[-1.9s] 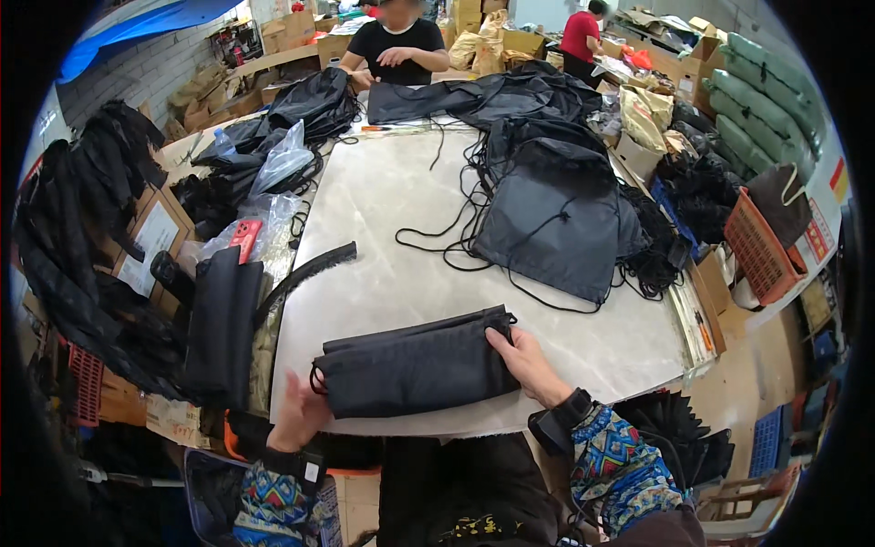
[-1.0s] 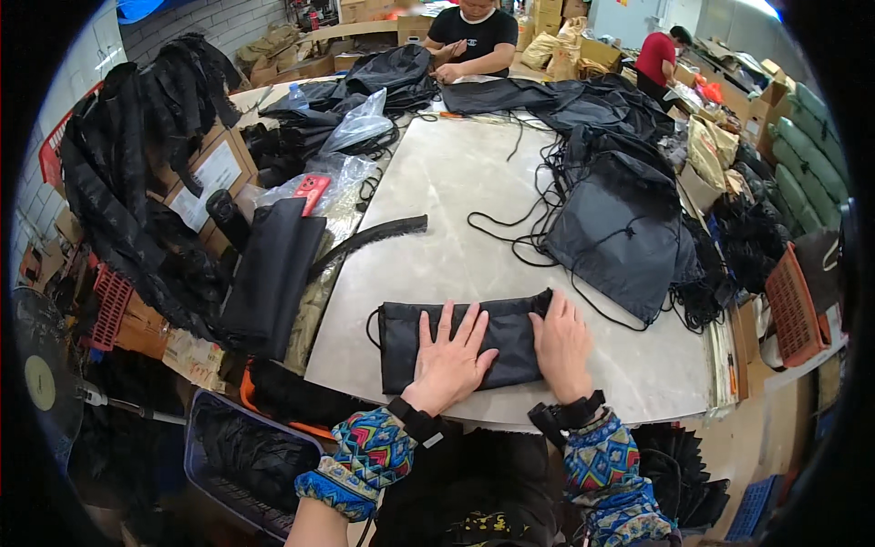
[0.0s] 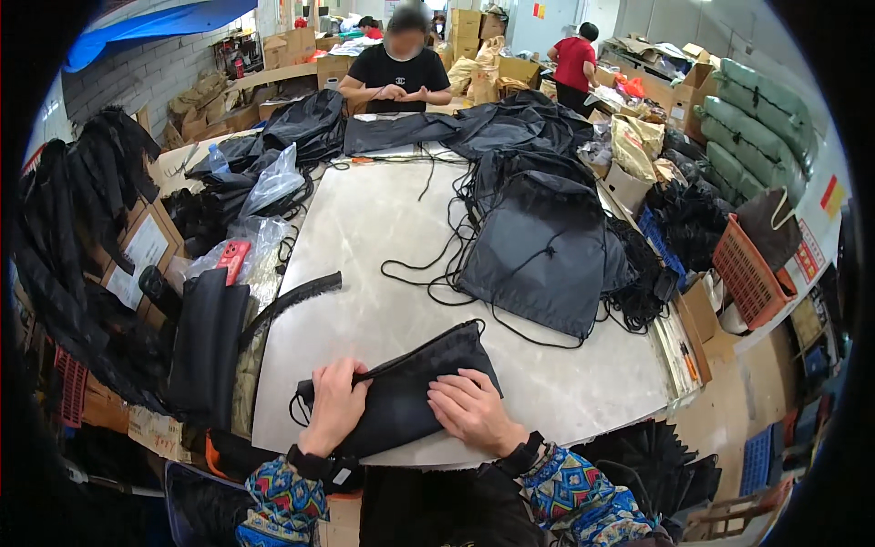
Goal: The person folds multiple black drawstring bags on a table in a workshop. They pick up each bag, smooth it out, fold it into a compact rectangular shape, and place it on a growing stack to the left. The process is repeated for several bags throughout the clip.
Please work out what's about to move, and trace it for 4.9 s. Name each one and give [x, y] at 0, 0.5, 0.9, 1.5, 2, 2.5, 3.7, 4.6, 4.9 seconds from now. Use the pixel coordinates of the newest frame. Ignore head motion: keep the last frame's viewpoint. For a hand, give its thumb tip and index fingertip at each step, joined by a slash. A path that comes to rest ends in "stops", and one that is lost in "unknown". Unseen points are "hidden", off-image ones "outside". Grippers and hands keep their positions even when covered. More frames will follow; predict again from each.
black drawstring bag: [399, 391] [375, 377] [311, 349] [214, 339] [193, 332] [184, 336] stops
black drawstring bag: [537, 260] [537, 260] [537, 260] [537, 260] [558, 255] [448, 410] [380, 411] [408, 382] [404, 381]
left hand: [365, 383]/[360, 373] [323, 389]/[313, 380] [258, 367]/[248, 358] [185, 344]/[178, 339] [167, 334]/[154, 315] [421, 362]/[398, 301] [387, 398]/[382, 368] [404, 373]/[400, 340] [370, 411]/[360, 406]
right hand: [436, 406]/[435, 394] [437, 415]/[435, 410] [444, 409]/[440, 405] [442, 398]/[446, 396] [537, 300]/[542, 286] [448, 401]/[442, 362] [398, 331]/[404, 295] [440, 331]/[453, 329] [435, 407]/[451, 387]

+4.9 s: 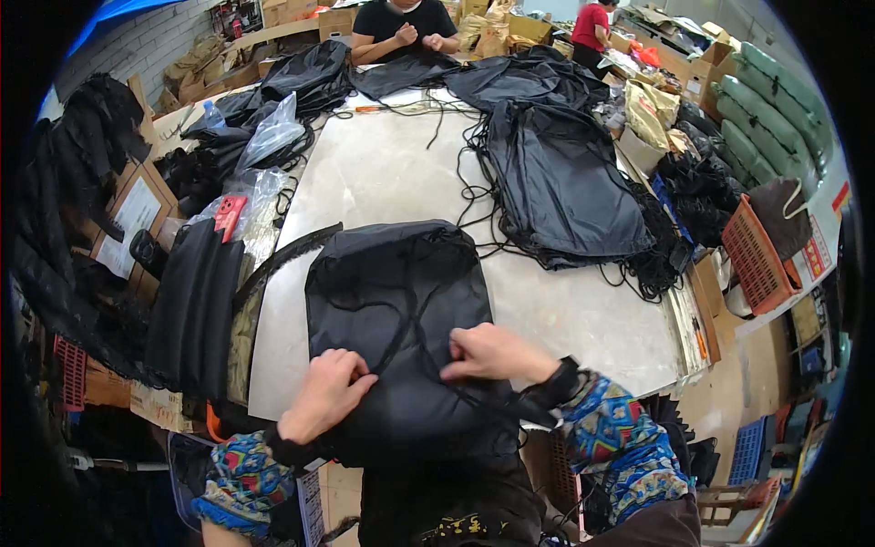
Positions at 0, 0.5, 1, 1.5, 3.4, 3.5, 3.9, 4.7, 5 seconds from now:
black drawstring bag: [407, 342] [400, 339] [419, 361] [394, 378] [403, 345] [399, 344] [392, 345] [309, 320] [175, 297]
left hand: [370, 374]/[359, 369] [321, 290]/[313, 284] [346, 310]/[346, 272] [385, 284]/[383, 261] [333, 351]/[322, 363] [332, 346]/[318, 349] [428, 344]/[416, 305] [286, 313]/[278, 292] [148, 299]/[149, 297]
right hand: [439, 369]/[456, 348] [475, 268]/[478, 259] [482, 273]/[470, 267] [461, 352]/[425, 333] [474, 307]/[471, 311] [474, 307]/[471, 311] [470, 312]/[480, 284] [477, 320]/[483, 292] [467, 325]/[470, 300]

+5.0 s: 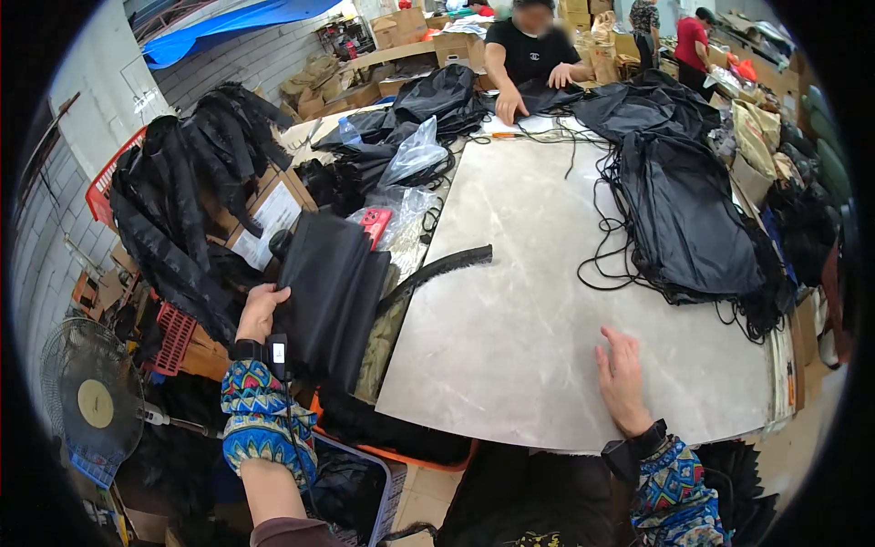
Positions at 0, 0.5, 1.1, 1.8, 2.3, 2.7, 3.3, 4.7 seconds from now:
black drawstring bag: [690, 226] [690, 226] [714, 223] [571, 408] [550, 407] [564, 399] [562, 372] [557, 359]
left hand: [287, 287]/[288, 286] [277, 295]/[273, 292] [344, 290]/[339, 266] [528, 332]/[512, 281] [448, 370]/[439, 365] [377, 422]/[379, 427] [535, 341]/[535, 332] [516, 382]/[517, 375]
right hand: [600, 352]/[606, 329] [574, 312]/[586, 287] [691, 263]/[691, 260] [547, 394]/[548, 376] [522, 374]/[528, 332] [545, 347]/[557, 309] [588, 290]/[605, 257] [574, 377]/[590, 360]

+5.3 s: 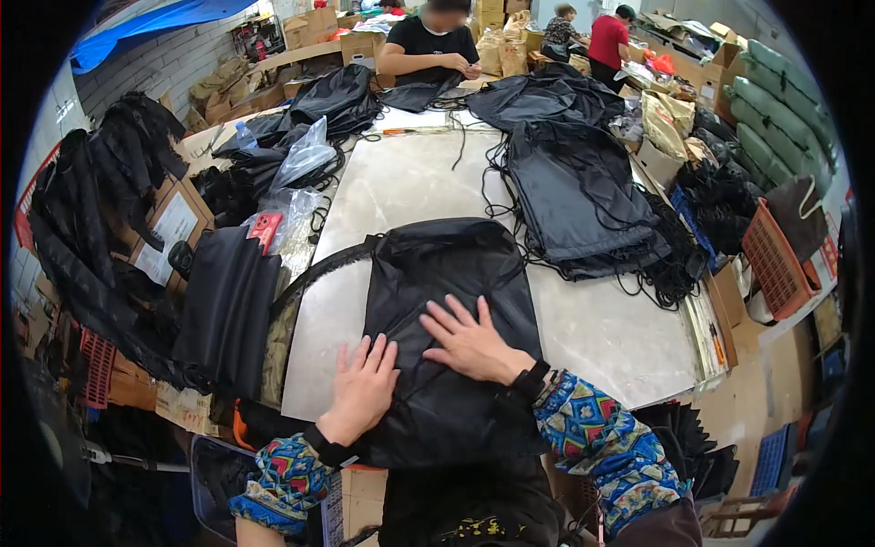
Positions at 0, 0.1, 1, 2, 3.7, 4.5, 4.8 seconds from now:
black drawstring bag: [453, 342] [454, 341] [451, 369] [444, 372] [442, 345] [454, 348] [448, 358]
left hand: [394, 374]/[392, 346] [391, 372]/[388, 346] [354, 297]/[365, 287] [428, 353]/[452, 338] [440, 347]/[433, 313] [413, 328]/[408, 315] [410, 344]/[399, 332]
right hand: [430, 355]/[427, 317] [436, 352]/[435, 312] [525, 292]/[515, 286] [502, 382]/[479, 359] [508, 312]/[514, 314] [482, 335]/[499, 300] [522, 310]/[531, 287]

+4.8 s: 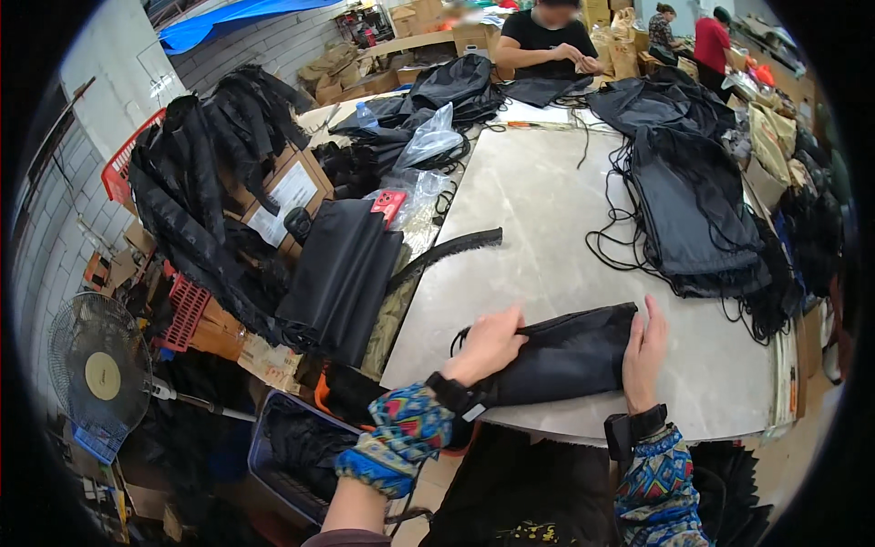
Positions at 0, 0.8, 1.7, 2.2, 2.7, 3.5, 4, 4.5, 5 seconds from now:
black drawstring bag: [554, 357] [330, 263] [316, 247] stops
black drawstring bag: [694, 212] [694, 212] [642, 325] [566, 399] [600, 371] [570, 365] [578, 361] [562, 354] [557, 347]
left hand: [522, 336]/[513, 322] [296, 274]/[292, 263] [524, 317]/[531, 287] [552, 323]/[548, 310] [539, 326]/[534, 318] [537, 343]/[537, 323] [550, 354]/[548, 315] [535, 327]/[528, 292] [531, 316]/[524, 286]
right hand: [634, 320]/[645, 299] [628, 320]/[642, 302] [612, 333]/[611, 320] [572, 373]/[578, 340] [578, 364]/[584, 337] [550, 331]/[539, 310] [637, 335]/[651, 315] [649, 339]/[663, 320] [657, 313]/[652, 315]

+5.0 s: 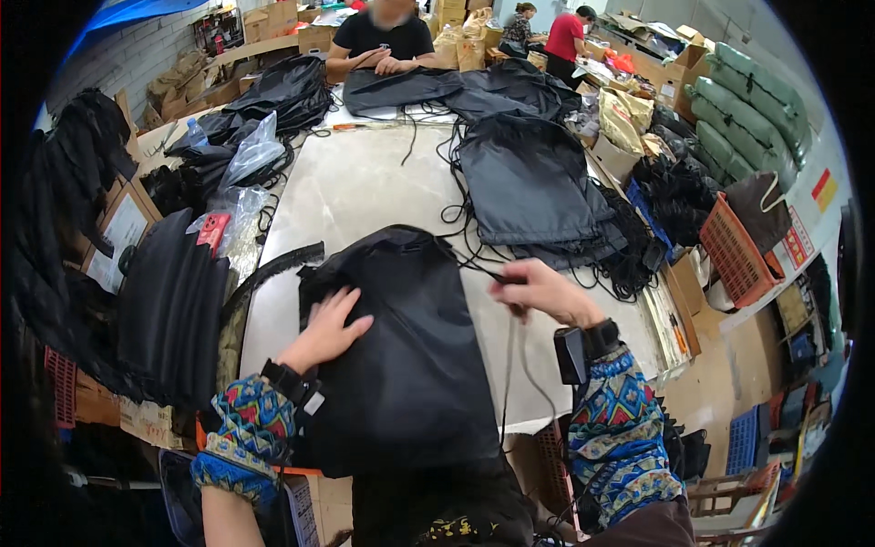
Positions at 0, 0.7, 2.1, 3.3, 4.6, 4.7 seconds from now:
black drawstring bag: [396, 353] [405, 347] [397, 340] [396, 378] stops
left hand: [369, 323]/[358, 293] [359, 328]/[354, 320] [310, 294]/[311, 289] [375, 347]/[395, 324] [386, 332]/[398, 313] [390, 336]/[401, 313]
right hand: [502, 297]/[497, 300] [400, 306]/[409, 309] [451, 269]/[449, 262] [446, 364]/[428, 349] [465, 353]/[443, 327] [486, 361]/[459, 328]

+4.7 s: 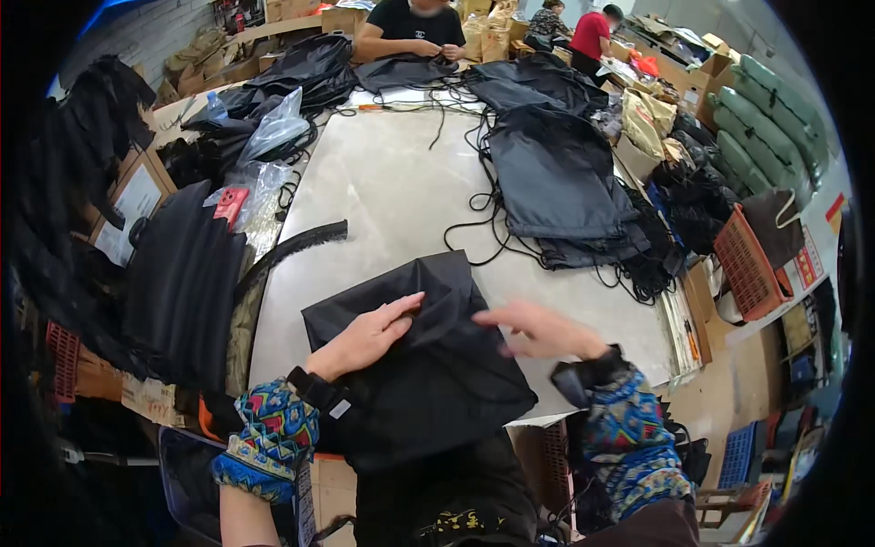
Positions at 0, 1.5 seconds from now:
black drawstring bag: [420, 362] [400, 348]
left hand: [410, 322]/[421, 299] [331, 378]/[333, 372]
right hand: [506, 352]/[480, 317] [477, 320]/[482, 326]

